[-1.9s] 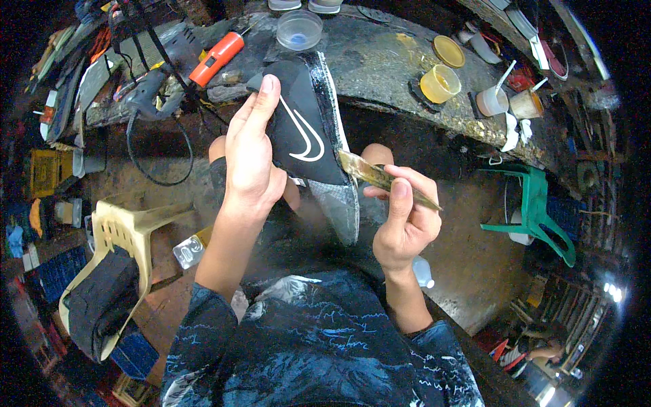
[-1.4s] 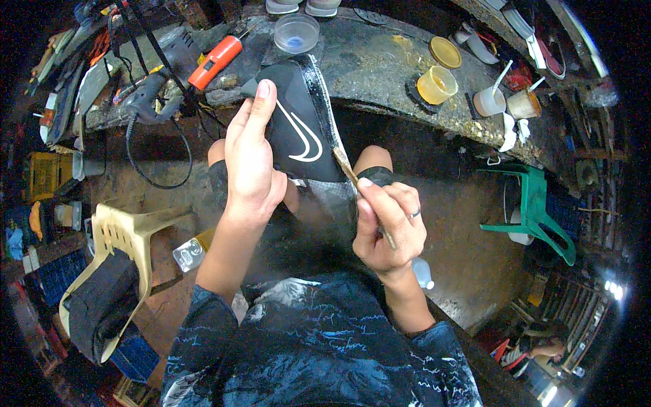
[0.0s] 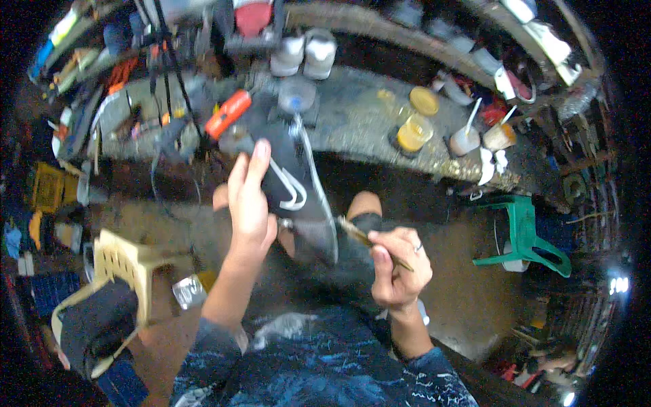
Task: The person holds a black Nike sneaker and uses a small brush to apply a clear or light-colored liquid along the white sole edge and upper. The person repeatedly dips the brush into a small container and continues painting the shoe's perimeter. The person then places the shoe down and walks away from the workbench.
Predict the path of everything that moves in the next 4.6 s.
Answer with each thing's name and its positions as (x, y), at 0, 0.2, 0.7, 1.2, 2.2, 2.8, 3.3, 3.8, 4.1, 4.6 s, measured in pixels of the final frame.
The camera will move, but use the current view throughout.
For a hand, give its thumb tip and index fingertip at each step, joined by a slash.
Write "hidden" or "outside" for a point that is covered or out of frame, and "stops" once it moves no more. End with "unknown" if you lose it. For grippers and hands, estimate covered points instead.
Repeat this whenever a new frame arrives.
black and grey Nike sneaker: (298, 188) (304, 185) (562, 244) hidden (429, 64) (412, 76) (424, 78) (427, 63) (423, 78) (423, 78)
small glue brush: (372, 242) (405, 231) (463, 238) (478, 243) (460, 235) (456, 240) (460, 247) (462, 249) (458, 253) (457, 254)
round yellow lid: (424, 101) (424, 101) (424, 101) (424, 101) (424, 101) (424, 101) (424, 101) (424, 101) (425, 102) (452, 115)
left hand: (259, 148)/(267, 141) (281, 148)/(283, 137) (463, 259)/(461, 194) unknown
right hand: (375, 244)/(374, 237) (413, 232)/(409, 226) (473, 240)/(466, 233) (484, 248)/(479, 238) (469, 241)/(461, 230) (462, 243)/(455, 234) (467, 251)/(460, 243) (469, 250)/(462, 242) (463, 255)/(457, 247) (463, 256)/(455, 248)

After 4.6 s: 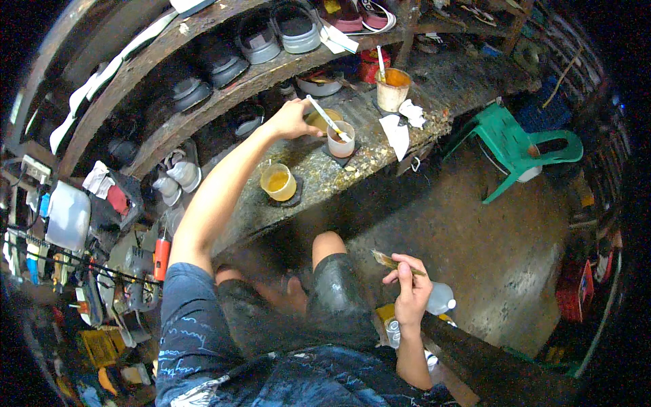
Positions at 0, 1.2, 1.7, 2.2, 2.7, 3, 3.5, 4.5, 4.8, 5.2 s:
black and grey Nike sneaker: (122, 150) (122, 150) (122, 150) (136, 127) (130, 135) (151, 242) (227, 285) (243, 312) (236, 308) (227, 303)
small glue brush: (397, 265) (372, 275) (315, 259) (340, 274) (334, 282) (351, 258) (275, 278) (294, 155) (309, 147) (327, 150)
left hand: (319, 130)/(315, 103) (246, 159)/(233, 139) (60, 115)/(44, 121) (136, 138)/(119, 129) (145, 153)/(126, 138) (177, 302)/(159, 294) (224, 339)/(203, 299) (223, 319)/(230, 298) (217, 315)/(223, 294) (207, 306)/(207, 282)
right hand: (404, 264)/(394, 259) (390, 268)/(373, 268) (329, 250)/(317, 251) (357, 268)/(341, 267) (354, 276)/(338, 273) (332, 280)/(343, 257) (243, 328)/(270, 274) (289, 147)/(296, 149) (304, 132)/(311, 137) (339, 138)/(328, 145)

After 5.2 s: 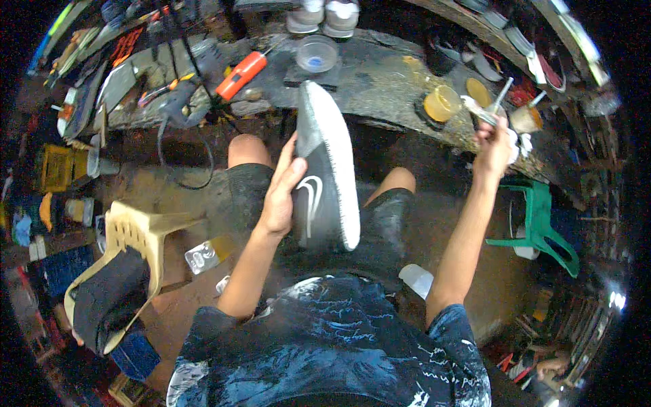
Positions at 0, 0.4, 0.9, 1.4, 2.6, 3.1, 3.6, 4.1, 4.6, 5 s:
black and grey Nike sneaker: (325, 171) (328, 169) (340, 168) (344, 171) (340, 174) stops
small glue brush: (486, 116) (464, 132) (420, 148) (416, 145) (407, 159) (404, 168) (400, 180) (396, 188) (392, 193) (391, 197)
left hand: (299, 161)/(302, 132) (314, 165)/(297, 121) (335, 179)/(318, 128) (340, 185)/(322, 133) (336, 181)/(320, 134) (336, 178)/(319, 134) (334, 176)/(318, 133) (333, 175)/(318, 135) stops
right hand: (503, 119)/(489, 114) (480, 127)/(466, 126) (451, 147)/(434, 140) (438, 148)/(431, 137) (420, 163)/(421, 150) (412, 170)/(415, 160) (404, 182)/(409, 175) (398, 191)/(409, 181) (391, 197)/(404, 187) (390, 200)/(402, 192)

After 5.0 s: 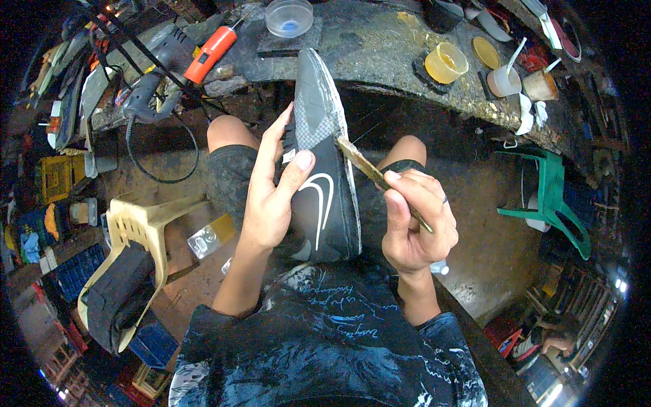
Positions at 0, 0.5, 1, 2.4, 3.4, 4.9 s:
black and grey Nike sneaker: (322, 157) (322, 157) (323, 156) (318, 150) (317, 149) (308, 145)
small glue brush: (382, 182) (382, 190) (383, 195) (396, 206) (393, 201) (383, 228)
left hand: (309, 154)/(293, 110) (310, 151)/(294, 108) (307, 150)/(292, 108) (301, 145)/(288, 109) (301, 146)/(284, 107) (292, 143)/(273, 107)
right hand: (383, 185)/(396, 177) (382, 192)/(396, 184) (383, 200)/(397, 189) (398, 202)/(400, 194) (385, 196)/(392, 192) (367, 220)/(378, 218)

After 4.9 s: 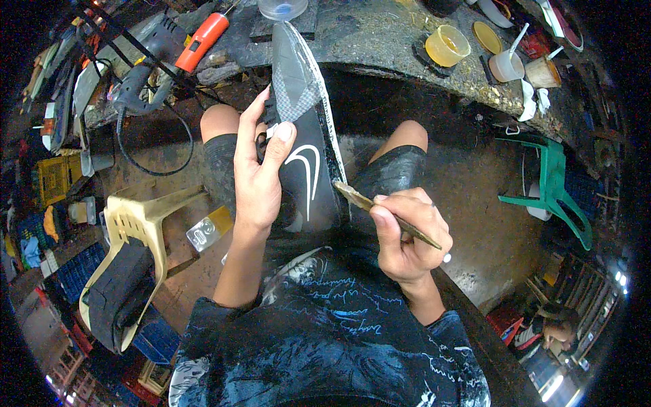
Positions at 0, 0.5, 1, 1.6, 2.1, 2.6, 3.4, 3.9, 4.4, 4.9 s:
black and grey Nike sneaker: (306, 129) (319, 125) (337, 147) (320, 158) (325, 164) (328, 168) (335, 174) (339, 176) (338, 175) (337, 171)
small glue brush: (387, 215) (418, 204) (420, 171) (394, 176) (388, 179) (395, 178) (411, 179) (421, 178) (428, 178) (436, 182)
left hand: (289, 128)/(269, 92) (299, 111)/(293, 80) (324, 137)/(323, 107) (302, 145)/(304, 118) (309, 150)/(309, 121) (317, 161)/(312, 125) (327, 179)/(317, 135) (336, 196)/(323, 142) (330, 202)/(325, 146) (324, 202)/(325, 146)
right hand: (370, 206)/(381, 203) (430, 204)/(424, 194) (444, 172)/(426, 162) (411, 177)/(399, 165) (393, 181)/(391, 170) (402, 180)/(399, 169) (419, 184)/(416, 168) (424, 180)/(426, 168) (431, 182)/(433, 169) (437, 185)/(441, 175)

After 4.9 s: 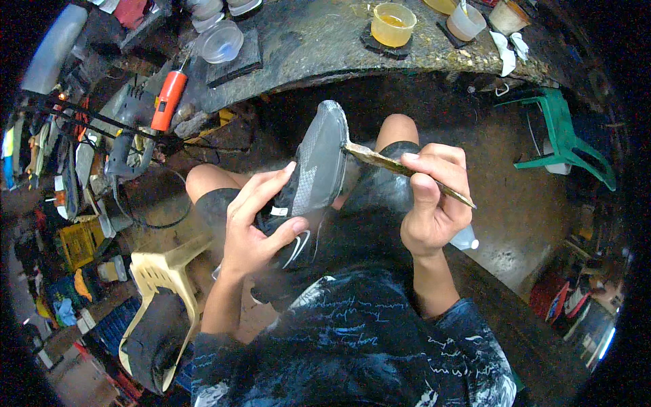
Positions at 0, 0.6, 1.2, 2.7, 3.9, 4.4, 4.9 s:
black and grey Nike sneaker: (310, 189) (312, 182) (317, 174) (276, 146) stops
small glue brush: (407, 173) (420, 170) (453, 140) (363, 183) (376, 190) (363, 188) (370, 197)
left hand: (306, 223)/(292, 168) (303, 221)/(293, 164) (299, 210)/(300, 158) (260, 145)/(246, 117) (252, 135)/(233, 107) (260, 136)/(239, 106) (259, 133)/(240, 105)
right hand: (407, 176)/(411, 163) (420, 172)/(422, 160) (464, 142)/(459, 129) (365, 182)/(365, 169) (371, 191)/(373, 181) (355, 193)/(357, 180) (362, 204)/(363, 190)

